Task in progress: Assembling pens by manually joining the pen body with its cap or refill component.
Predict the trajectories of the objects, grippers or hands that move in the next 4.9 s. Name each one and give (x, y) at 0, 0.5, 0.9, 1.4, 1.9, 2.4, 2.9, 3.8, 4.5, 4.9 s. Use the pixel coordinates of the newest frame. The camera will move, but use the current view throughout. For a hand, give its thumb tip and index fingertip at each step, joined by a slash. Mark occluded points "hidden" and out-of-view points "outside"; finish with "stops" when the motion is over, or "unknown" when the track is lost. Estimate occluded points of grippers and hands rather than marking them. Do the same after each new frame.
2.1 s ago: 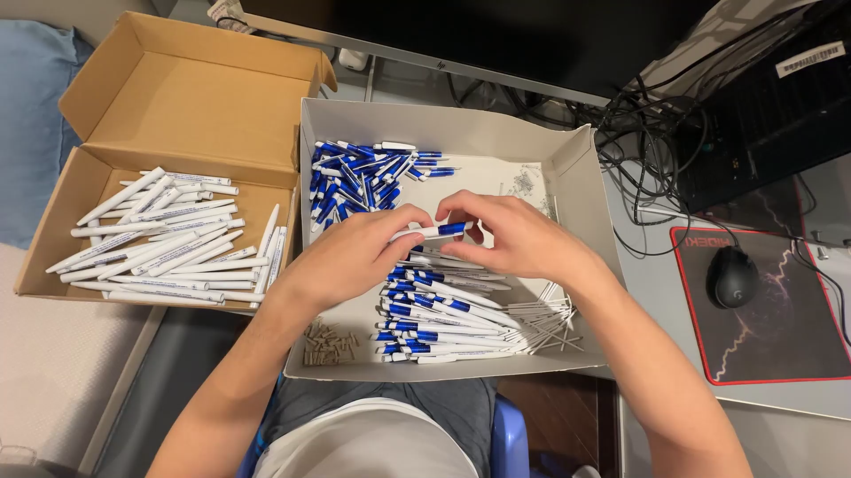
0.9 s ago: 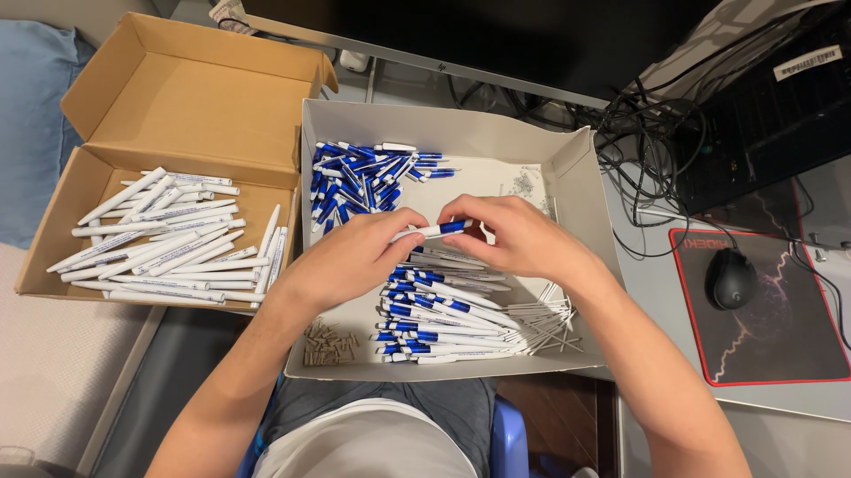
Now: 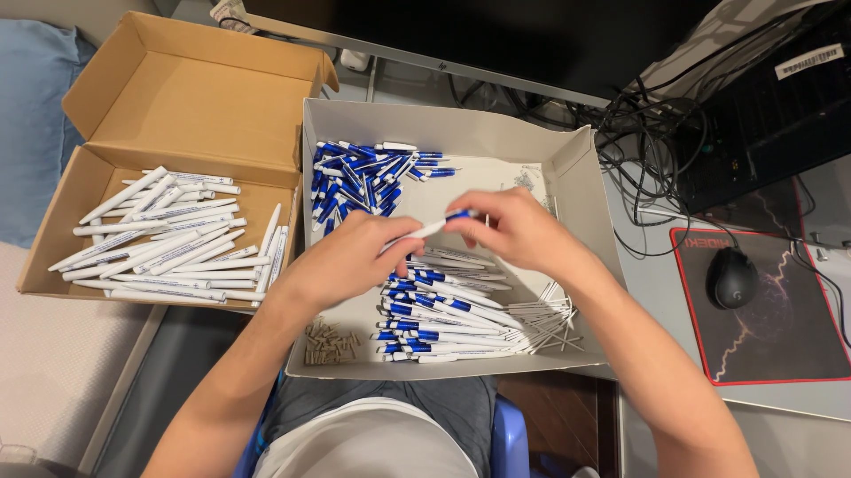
assembled white and blue pen: (428, 230) (468, 190) (484, 266) hidden hidden hidden hidden hidden hidden hidden
left hand: (412, 241)/(425, 249) (404, 227)/(419, 210) (363, 276)/(359, 285) (365, 321)/(356, 322) (354, 317)/(349, 325) (342, 288)/(342, 309) (427, 257)/(437, 230) (432, 243)/(443, 242) (423, 243)/(437, 242) (422, 245)/(432, 241)
right hand: (448, 224)/(443, 222) (488, 155)/(476, 119) (455, 247)/(443, 230) (442, 327)/(433, 313) (519, 213)/(508, 206) (512, 233)/(514, 234) (507, 224)/(498, 219) (526, 280)/(521, 284) (539, 293)/(536, 289) (540, 214)/(537, 189)

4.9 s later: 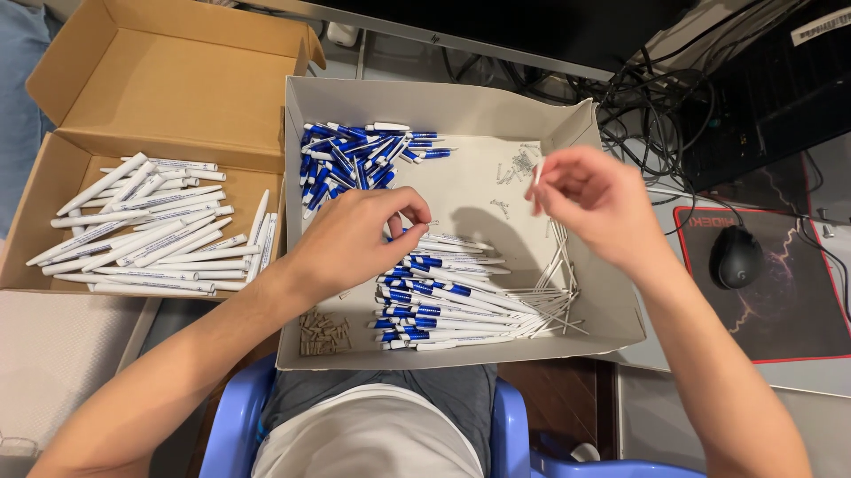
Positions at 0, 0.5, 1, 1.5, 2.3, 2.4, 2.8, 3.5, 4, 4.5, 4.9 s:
small metal spring: hidden (433, 216) (434, 216) (428, 218) (428, 218) (428, 218) (428, 218) (440, 212) (444, 209) (457, 181) (448, 195)
thin white ink refill: (537, 183) (491, 195) (486, 198) (465, 210) (445, 226) (444, 227) (455, 219) (467, 212) (471, 209) (483, 190) (480, 202)
white pen barrel: (258, 218) (258, 218) (258, 218) (258, 218) (258, 218) (258, 218) (257, 219) (256, 222) (232, 189) (270, 149) (351, 178)
left hand: (413, 231)/(423, 227) (409, 225)/(420, 220) (410, 226)/(421, 222) (408, 222)/(421, 217) (413, 220)/(427, 213) (413, 222)/(425, 214) (348, 155)/(350, 127) (261, 206)/(255, 200) (224, 166)/(231, 163) (234, 162)/(223, 134) (315, 182)/(316, 161)
right hand: (536, 196)/(533, 169) (507, 192)/(522, 181) (502, 197)/(514, 188) (477, 216)/(477, 210) (465, 230)/(457, 251) (463, 229)/(444, 239) (476, 221)/(456, 225) (481, 210)/(475, 220) (484, 206)/(476, 216) (500, 197)/(491, 194) (491, 205)/(484, 203)

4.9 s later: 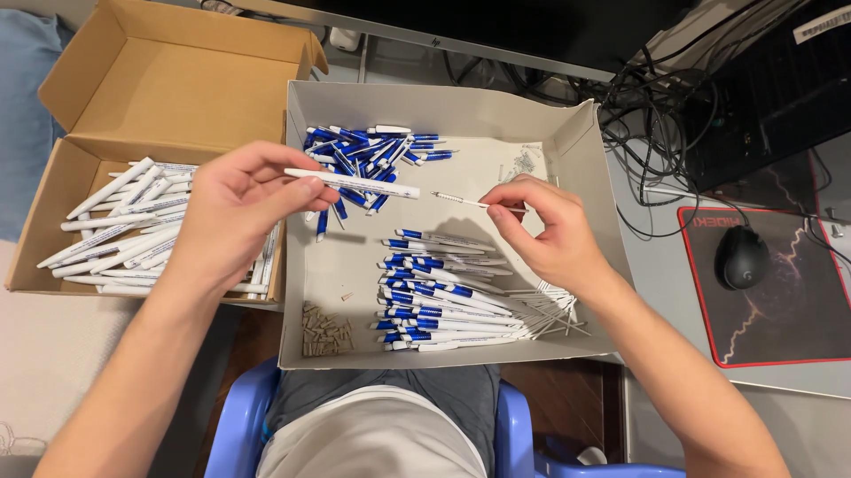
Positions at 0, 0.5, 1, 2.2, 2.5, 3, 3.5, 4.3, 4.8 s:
white pen barrel: (352, 182) (390, 203) (429, 220) (332, 134) (331, 137) (351, 164) (356, 160) (403, 201) (405, 190)
blue pen cap with white clip: hidden hidden hidden hidden hidden (357, 259) (357, 259) (433, 208) (435, 209)
left hand: (317, 186)/(319, 165) (357, 209)/(355, 191) (403, 238)/(429, 218) (349, 172)/(353, 160) (347, 164)/(349, 154) (361, 172)/(351, 163) (367, 175)/(355, 166) (402, 216)/(396, 207) (403, 216)/(397, 207)
right hand: (492, 208)/(485, 206) (481, 216)/(473, 212) (482, 197)/(463, 180) (341, 288)/(338, 282) (345, 243)/(341, 241) (345, 228)/(340, 228) (375, 249)/(369, 244) (441, 217)/(436, 205) (442, 217)/(435, 206)

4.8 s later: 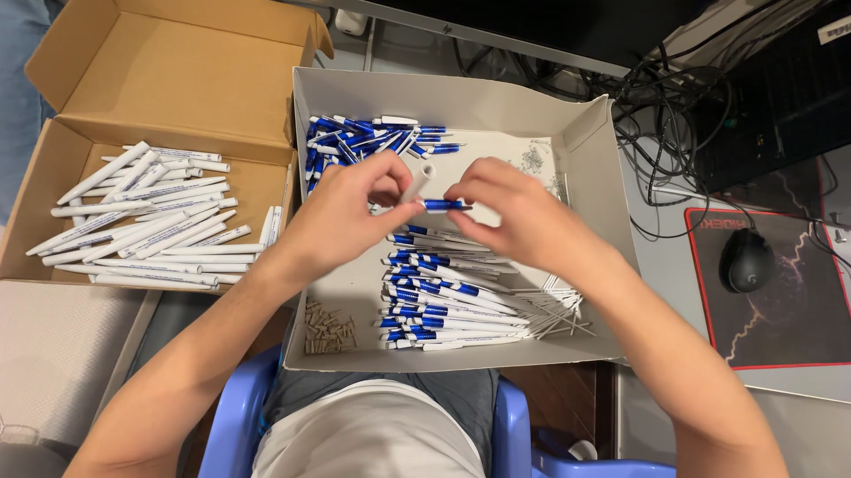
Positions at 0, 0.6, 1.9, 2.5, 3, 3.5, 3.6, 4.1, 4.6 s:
white pen barrel: (416, 185) (399, 158) (414, 180) (416, 177) (418, 186) (418, 184) (420, 184) (420, 186) (420, 196)
blue pen cap with white clip: (444, 204) (433, 184) (436, 198) (439, 196) (436, 201) (436, 198) (438, 198) (436, 198) (432, 205)
left hand: (412, 211)/(407, 202) (406, 192)/(396, 180) (405, 209)/(406, 197) (407, 209)/(409, 198) (405, 217)/(407, 205) (406, 216)/(405, 204) (408, 214)/(407, 205) (406, 216)/(405, 206) (404, 223)/(405, 211)
right hand: (452, 214)/(445, 202) (473, 184)/(465, 172) (460, 194)/(443, 189) (470, 186)/(440, 187) (463, 197)/(439, 194) (465, 194)/(452, 191) (465, 194)/(456, 191) (466, 194)/(454, 184) (459, 207)/(451, 194)

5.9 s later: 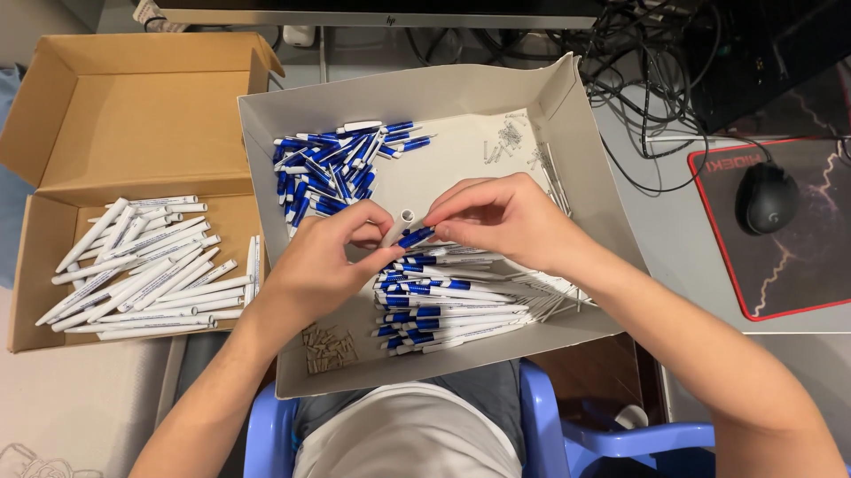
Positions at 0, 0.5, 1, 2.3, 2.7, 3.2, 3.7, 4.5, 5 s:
white pen barrel: (396, 231) (399, 225) (403, 231) (391, 204) (405, 219) (397, 221) stops
blue pen cap with white clip: (416, 238) (415, 238) (414, 240) (440, 205) (463, 179) (459, 186) (451, 202) (452, 207) (445, 215)
left hand: (389, 252)/(389, 246) (395, 252)/(402, 242) (392, 250)/(407, 243) (393, 237)/(398, 223) (391, 239)/(414, 215) (387, 234)/(412, 210) (387, 234)/(409, 213) (383, 229)/(403, 214) (382, 230)/(402, 219)
right hand: (440, 233)/(425, 223) (443, 230)/(435, 216) (437, 232)/(433, 228) (447, 204)/(436, 188) (466, 186)/(453, 169) (460, 190)/(443, 177) (448, 203)/(428, 191) (448, 210)/(440, 200) (445, 215)/(433, 206)

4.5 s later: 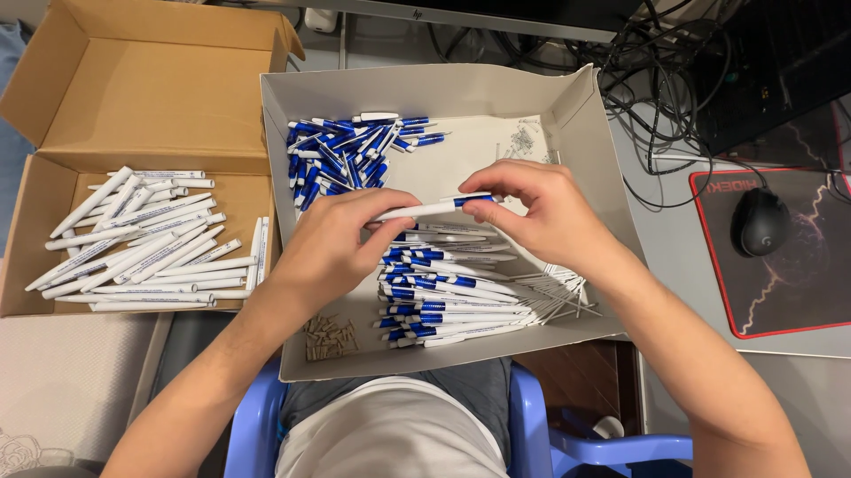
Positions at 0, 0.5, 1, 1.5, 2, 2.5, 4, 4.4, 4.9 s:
blue pen cap with white clip: (475, 200) (467, 208) (470, 206) (475, 206) (474, 205) (477, 211) (473, 210) (463, 214) (466, 218)
right hand: (471, 204)/(464, 193) (467, 209)/(455, 198) (464, 207)/(460, 217) (467, 220)/(460, 204) (467, 225)/(454, 188) (468, 215)/(460, 222) (456, 227)/(447, 196) (467, 207)/(473, 232) (469, 206)/(480, 240)

